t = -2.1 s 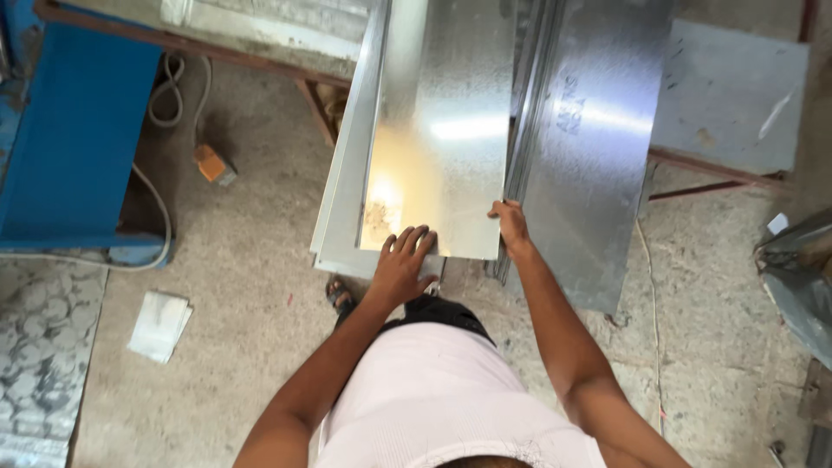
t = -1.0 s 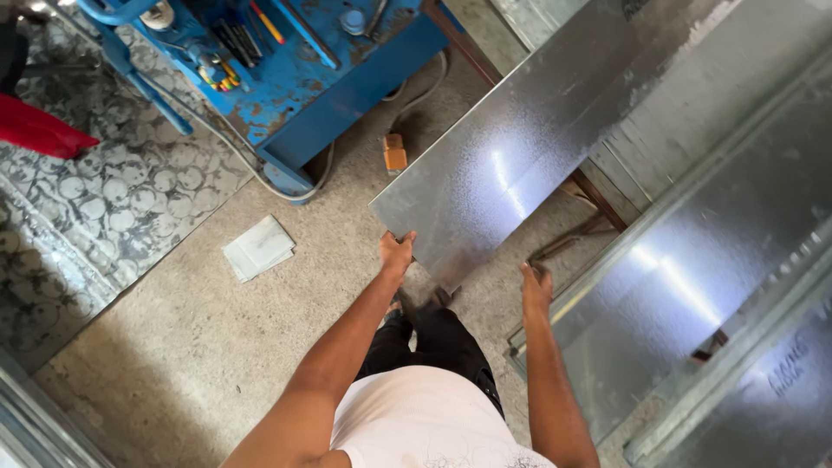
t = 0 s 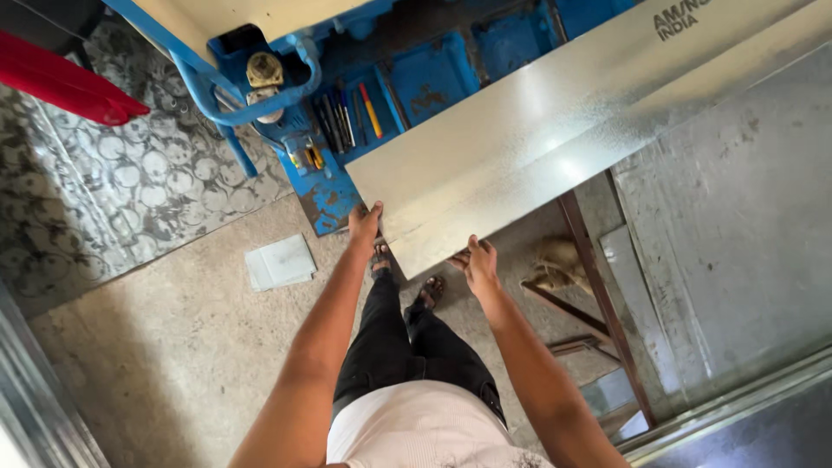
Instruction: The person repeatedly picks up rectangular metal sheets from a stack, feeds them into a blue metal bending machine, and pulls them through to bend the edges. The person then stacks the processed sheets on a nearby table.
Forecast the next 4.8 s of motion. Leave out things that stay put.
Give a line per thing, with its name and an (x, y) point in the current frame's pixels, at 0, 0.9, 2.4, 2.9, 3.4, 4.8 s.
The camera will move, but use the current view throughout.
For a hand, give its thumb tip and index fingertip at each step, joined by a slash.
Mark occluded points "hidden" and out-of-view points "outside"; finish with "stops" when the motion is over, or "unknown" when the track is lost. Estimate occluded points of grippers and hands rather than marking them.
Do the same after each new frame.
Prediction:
long galvanized metal sheet: (572, 120) (523, 96) (482, 100) (446, 106) (475, 84) (477, 68)
left hand: (381, 206)/(375, 209) (390, 187)/(378, 192) (390, 146)/(390, 157) (384, 124)/(384, 139) (391, 111)/(385, 116) (390, 124)/(390, 128)
right hand: (474, 239)/(469, 243) (468, 192)/(456, 207) (521, 57)/(531, 58) unknown

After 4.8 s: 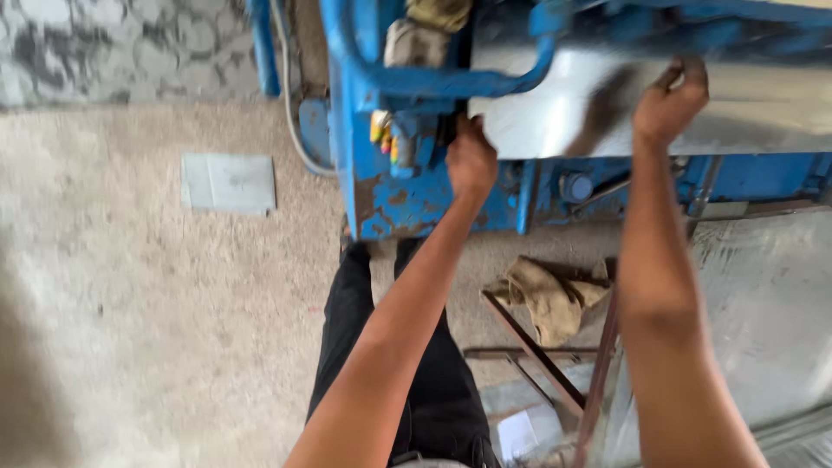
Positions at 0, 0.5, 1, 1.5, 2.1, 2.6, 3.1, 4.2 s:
long galvanized metal sheet: (637, 104) (796, 138) outside outside (831, 136) (808, 134) (789, 111) outside
left hand: (482, 125)/(476, 128) (475, 137)/(462, 126) (511, 107)/(500, 107) (500, 85)/(486, 88) (510, 84)/(496, 85) (509, 79)/(493, 75) (539, 74)/(515, 72) (535, 205)/(525, 212)
right hand: (675, 71)/(676, 67) (610, 95)/(669, 80) (656, 128)/(710, 111) (607, 157)/(636, 138) (602, 156)/(625, 143) (571, 171)/(626, 145) (527, 221)/(577, 186) (531, 293)/(526, 273)

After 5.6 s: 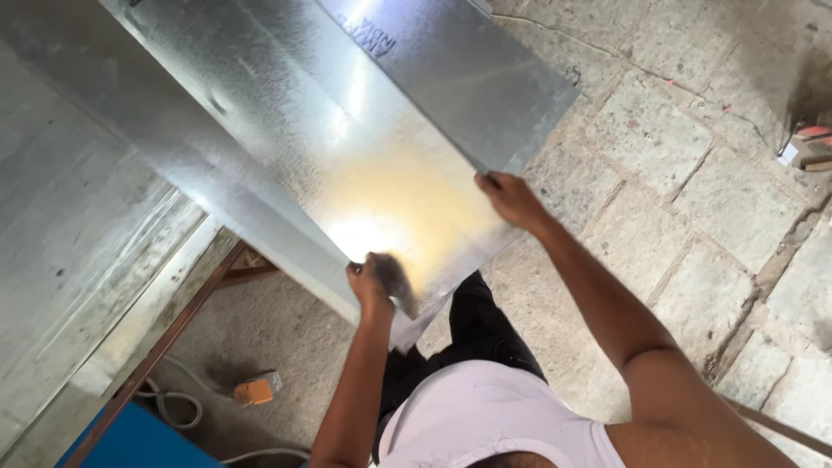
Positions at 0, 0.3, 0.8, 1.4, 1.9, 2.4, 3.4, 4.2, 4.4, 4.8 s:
long galvanized metal sheet: (325, 137) (422, 86) (450, 56) (452, 60) (495, 84) stops
long galvanized metal sheet: (182, 156) (182, 156) (182, 156) (182, 156) (182, 156) (182, 156) (350, 211) (320, 224) (285, 231) (263, 222)
left hand: (372, 262)/(366, 261) (459, 196)/(436, 197) (465, 185)/(456, 187) (466, 207)/(467, 208) (451, 216)/(455, 214) (453, 215)/(454, 216) (360, 315)/(366, 312) (382, 278)/(387, 275) (372, 273)/(377, 272) (379, 281)/(382, 281)
right hand: (478, 180)/(481, 193) (549, 111)/(560, 136) (548, 60)/(554, 64) (533, 75)/(541, 80) (595, 141)/(595, 120) (584, 125)/(565, 124) (426, 224)/(416, 202) (391, 211)/(383, 200) (374, 217)/(373, 207) (370, 201)/(368, 180)

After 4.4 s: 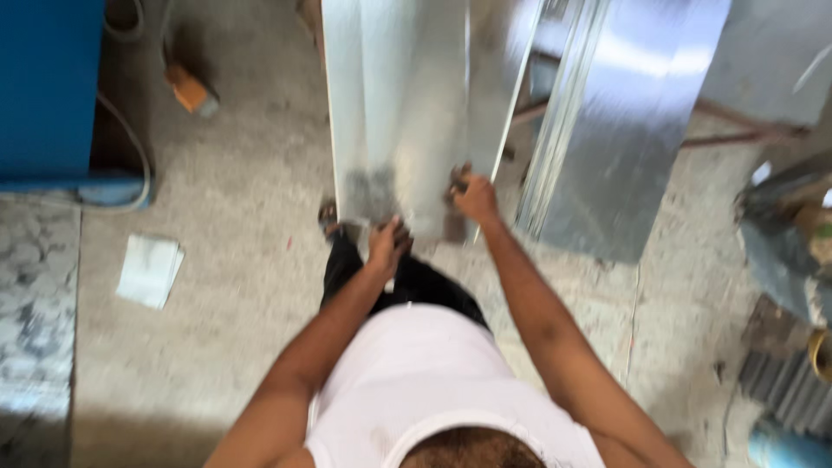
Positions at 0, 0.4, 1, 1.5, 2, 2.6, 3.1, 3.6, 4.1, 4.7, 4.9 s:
long galvanized metal sheet: (403, 117) (415, 100) (400, 131) (363, 120) outside outside outside outside outside outside outside
left hand: (396, 218)/(395, 219) (393, 229)/(392, 230) (369, 217)/(366, 217) (372, 169)/(368, 179) (341, 151)/(339, 160) (109, 172)/(108, 175) outside outside outside outside outside
right hand: (452, 189)/(459, 181) (469, 179)/(486, 165) (456, 141)/(478, 136) (440, 120)/(458, 106) (410, 96)/(426, 96) (179, 128)/(195, 126) (75, 135)/(80, 138) outside/(10, 105) (36, 75)/(52, 85) outside outside

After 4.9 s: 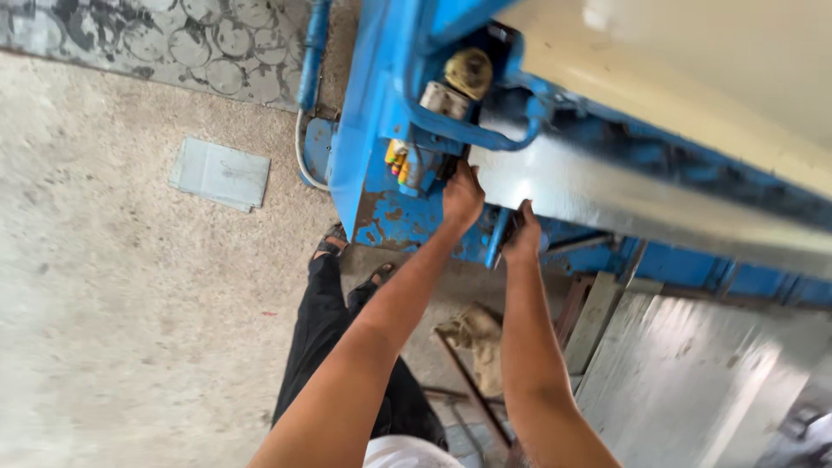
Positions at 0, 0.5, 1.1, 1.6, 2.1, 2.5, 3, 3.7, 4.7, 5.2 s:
long galvanized metal sheet: (637, 202) (616, 193) (638, 198) (603, 195) (634, 207) (655, 220) (642, 215) (641, 210) (614, 205) (606, 397)
left hand: (476, 167)/(469, 170) (477, 164)/(470, 164) (452, 182)/(449, 171) (459, 162)/(450, 154) (479, 156)/(462, 161) (487, 159)/(469, 160) (481, 158)/(463, 156) (488, 156)/(469, 150) (462, 180)/(452, 175) (438, 285)/(428, 284)
right hand: (530, 200)/(513, 200) (531, 202)/(521, 196) (515, 206)/(505, 209) (521, 202)/(507, 210) (530, 203)/(515, 208) (533, 209)/(519, 213) (532, 209)/(516, 211) (534, 206)/(518, 208) (518, 223)/(504, 222) (492, 406)/(481, 392)

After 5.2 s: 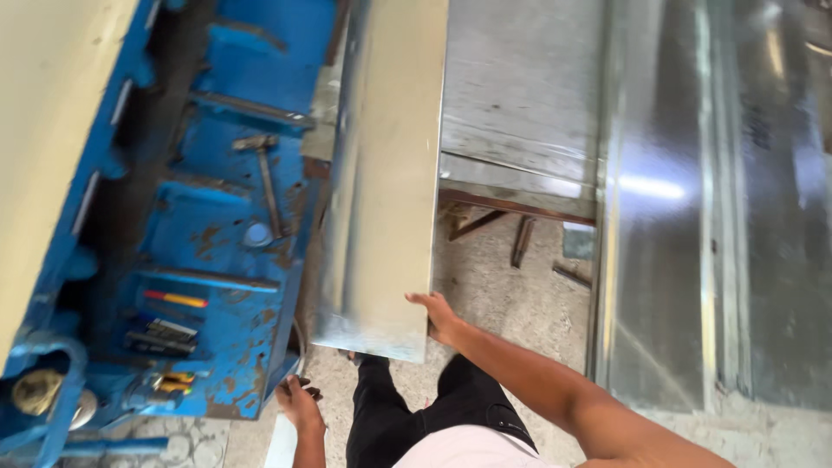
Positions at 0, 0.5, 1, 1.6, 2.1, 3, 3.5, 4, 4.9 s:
long galvanized metal sheet: (387, 175) (554, 204) (658, 269) (818, 338) (781, 327) (824, 363) (822, 410) stops
long galvanized metal sheet: (657, 208) (657, 208) (657, 208) (657, 208) (657, 208) (657, 208) (626, 361) (628, 369) (496, 211)
left hand: (286, 371)/(292, 375) (425, 313)/(418, 310) (558, 353)/(541, 347) (737, 394)/(706, 376) (736, 424)/(720, 406) (652, 427)/(644, 416) (520, 406)/(520, 406) (540, 411)/(542, 407) (472, 395)/(457, 400)
right hand: (406, 296)/(410, 291) (537, 339)/(533, 324) (694, 437)/(690, 409) outside outside (803, 410)/(811, 405) (673, 416)/(669, 419) (714, 414)/(711, 406) (480, 453)/(485, 420)

